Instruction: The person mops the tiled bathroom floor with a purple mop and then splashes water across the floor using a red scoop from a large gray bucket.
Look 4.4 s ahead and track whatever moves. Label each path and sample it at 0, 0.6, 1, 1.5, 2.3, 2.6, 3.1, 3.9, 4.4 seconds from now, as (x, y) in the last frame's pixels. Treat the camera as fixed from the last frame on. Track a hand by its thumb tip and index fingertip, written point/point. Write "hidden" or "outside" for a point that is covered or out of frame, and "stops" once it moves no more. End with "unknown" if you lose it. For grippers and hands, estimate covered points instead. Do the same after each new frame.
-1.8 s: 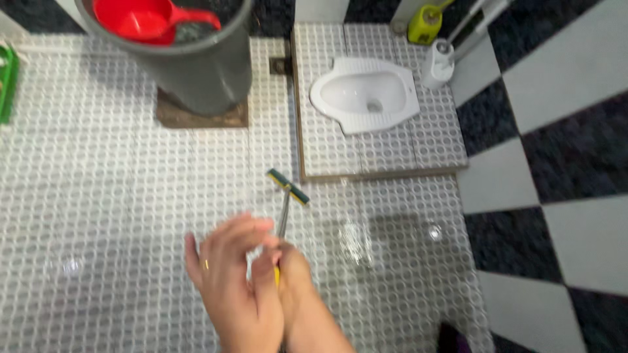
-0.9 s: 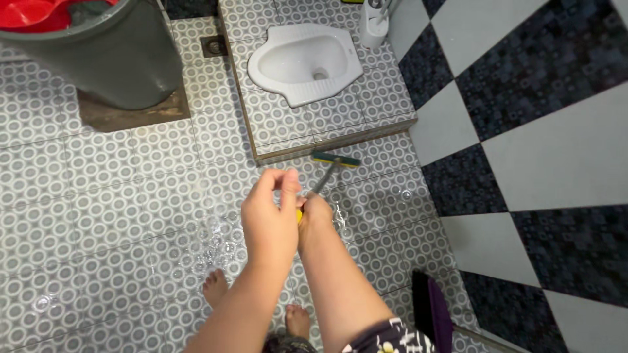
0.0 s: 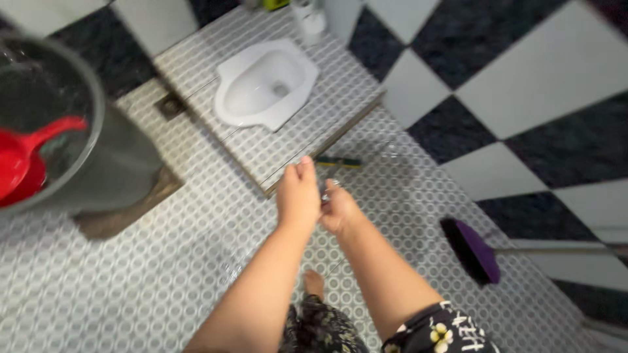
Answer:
green and yellow long-handled floor brush: (328, 175) (351, 175) (339, 197) (323, 214) (298, 271) (298, 278) (312, 250) (324, 208) (326, 208)
left hand: (308, 160)/(307, 175) (318, 158)/(338, 186) (323, 175)/(331, 206) (310, 188)/(313, 219) (275, 251)/(282, 276) (269, 254)/(277, 279) (265, 223)/(279, 247) (321, 179)/(331, 205) (342, 186)/(344, 224)
right hand: (329, 182)/(315, 190) (338, 171)/(324, 180) (342, 202)/(323, 205) (346, 233)/(317, 223) (278, 292)/(280, 286) (278, 313)/(285, 308) (296, 300)/(301, 293) (327, 236)/(324, 231) (315, 232)/(314, 218)

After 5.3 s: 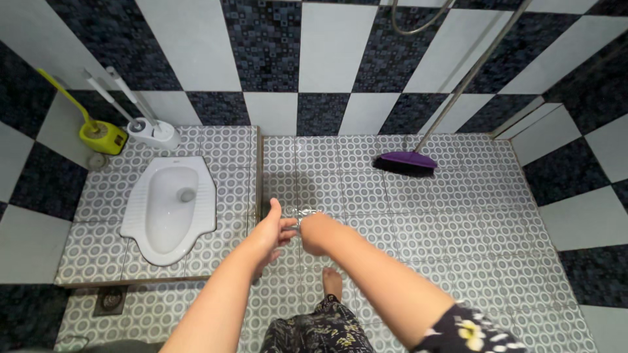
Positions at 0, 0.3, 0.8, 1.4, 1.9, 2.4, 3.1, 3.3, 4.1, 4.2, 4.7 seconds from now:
green and yellow long-handled floor brush: (294, 227) (265, 212) (265, 222) (298, 246) (308, 241) (301, 224) (309, 230) (319, 233) (309, 182) (308, 171) (325, 145)
left hand: (274, 202)/(296, 222) (276, 203)/(301, 223) (288, 209)/(310, 243) (281, 207)/(301, 227) (282, 208)/(300, 227) (273, 206)/(291, 226) (279, 200)/(301, 220) (286, 198)/(302, 218) (307, 183)/(315, 199) (306, 174)/(316, 189) (331, 141)/(335, 153)
right hand: (313, 245)/(311, 243) (298, 239)/(288, 234) (298, 251)/(297, 246) (313, 243)/(312, 238) (328, 261)/(328, 260) (326, 257)/(326, 249) (333, 240)/(332, 236) (346, 243)/(347, 239) (303, 208)/(310, 209) (302, 197)/(309, 200) (348, 164)/(350, 164)

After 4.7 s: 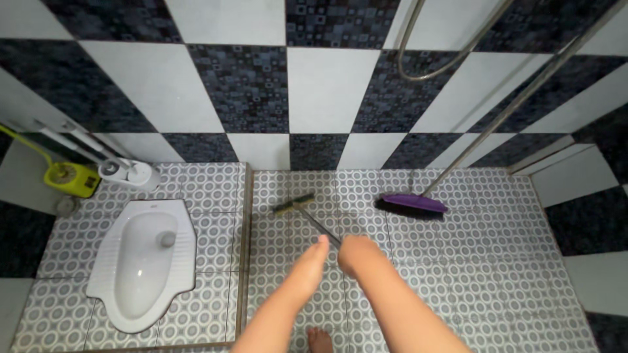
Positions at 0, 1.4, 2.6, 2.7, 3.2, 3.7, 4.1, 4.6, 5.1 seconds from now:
green and yellow long-handled floor brush: (319, 227) (366, 242) outside outside outside (313, 255) (206, 131) (172, 64) (185, 80)
left hand: (325, 237)/(330, 242) (370, 238)/(366, 243) outside outside (398, 290)/(407, 297) (267, 178)/(292, 187) (200, 93)/(221, 108) (139, 30)/(175, 66) (154, 17)/(154, 31)
right hand: (346, 255)/(349, 251) (401, 277)/(392, 269) outside outside (423, 337)/(419, 325) (284, 210)/(283, 193) (197, 90)/(198, 76) (154, 11)/(159, 5) (183, 35)/(175, 0)

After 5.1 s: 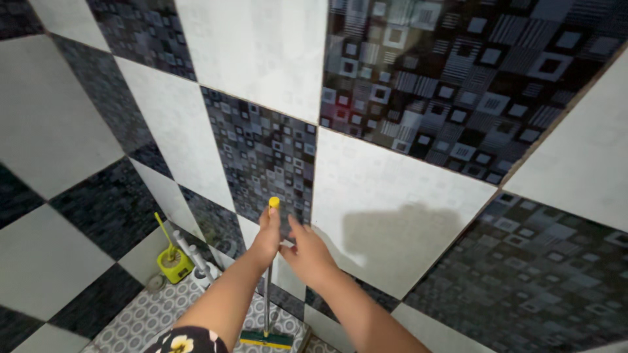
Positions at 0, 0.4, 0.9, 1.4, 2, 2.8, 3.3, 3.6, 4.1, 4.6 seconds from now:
green and yellow long-handled floor brush: (268, 277) (272, 265) (278, 242) stops
left hand: (272, 209)/(270, 208) (296, 209)/(266, 192) (365, 265)/(354, 268) outside outside unknown
right hand: (282, 251)/(291, 216) (328, 269)/(338, 234) (401, 332)/(418, 292) outside outside outside outside unknown

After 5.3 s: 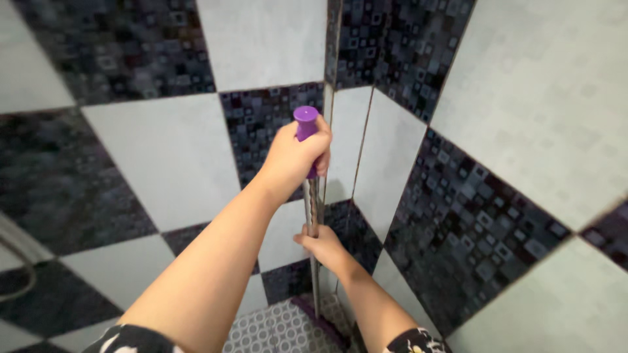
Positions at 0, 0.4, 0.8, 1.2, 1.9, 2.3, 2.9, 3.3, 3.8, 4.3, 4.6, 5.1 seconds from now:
purple broom-style mop with metal handle: (313, 226) (205, 261) (171, 327) (193, 295) (208, 325) (186, 301) outside (179, 329) (201, 346) (148, 336) (185, 296) (158, 314)
left hand: (324, 141)/(322, 146) (152, 186)/(147, 222) (94, 182)/(85, 237) (40, 195)/(68, 265) (205, 203)/(202, 226) (129, 176)/(126, 203) (199, 251)/(200, 280) (92, 218)/(82, 259) (130, 276)/(131, 311) (76, 196)/(82, 223) (29, 278)/(55, 310) (73, 195)/(79, 223)
right hand: (294, 239)/(305, 245) (194, 292)/(216, 284) outside (188, 321)/(208, 312) outside (182, 339)/(205, 332) outside outside/(200, 349) outside outside (191, 310)/(206, 300) (141, 350)/(162, 342)

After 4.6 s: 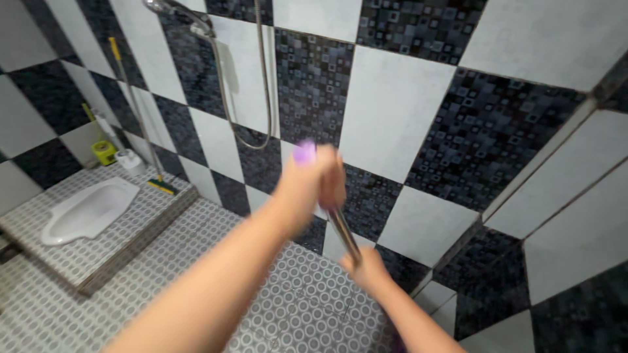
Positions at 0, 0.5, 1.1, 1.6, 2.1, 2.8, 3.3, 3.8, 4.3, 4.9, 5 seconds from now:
purple broom-style mop with metal handle: (351, 250) (332, 230) (384, 217) (304, 189) (261, 171) (176, 199) (215, 193) (183, 222) (116, 217) (69, 254) (2, 274)
left hand: (341, 159)/(328, 184) (399, 141)/(383, 158) (384, 131)/(366, 147) (347, 113)/(333, 125) (248, 79)/(235, 94) (207, 122)/(195, 136) (169, 121)/(163, 140) (212, 153)/(201, 168) (18, 86)/(24, 105) (56, 167)/(44, 184) outside
right hand: (343, 260)/(354, 269) (309, 240)/(317, 251) (376, 241)/(388, 247) (287, 208)/(294, 211) (263, 202)/(274, 206) (167, 229)/(181, 232) (225, 225)/(236, 224) (159, 240)/(169, 242) (130, 253)/(152, 260) (43, 296)/(67, 296) (14, 322)/(49, 318)

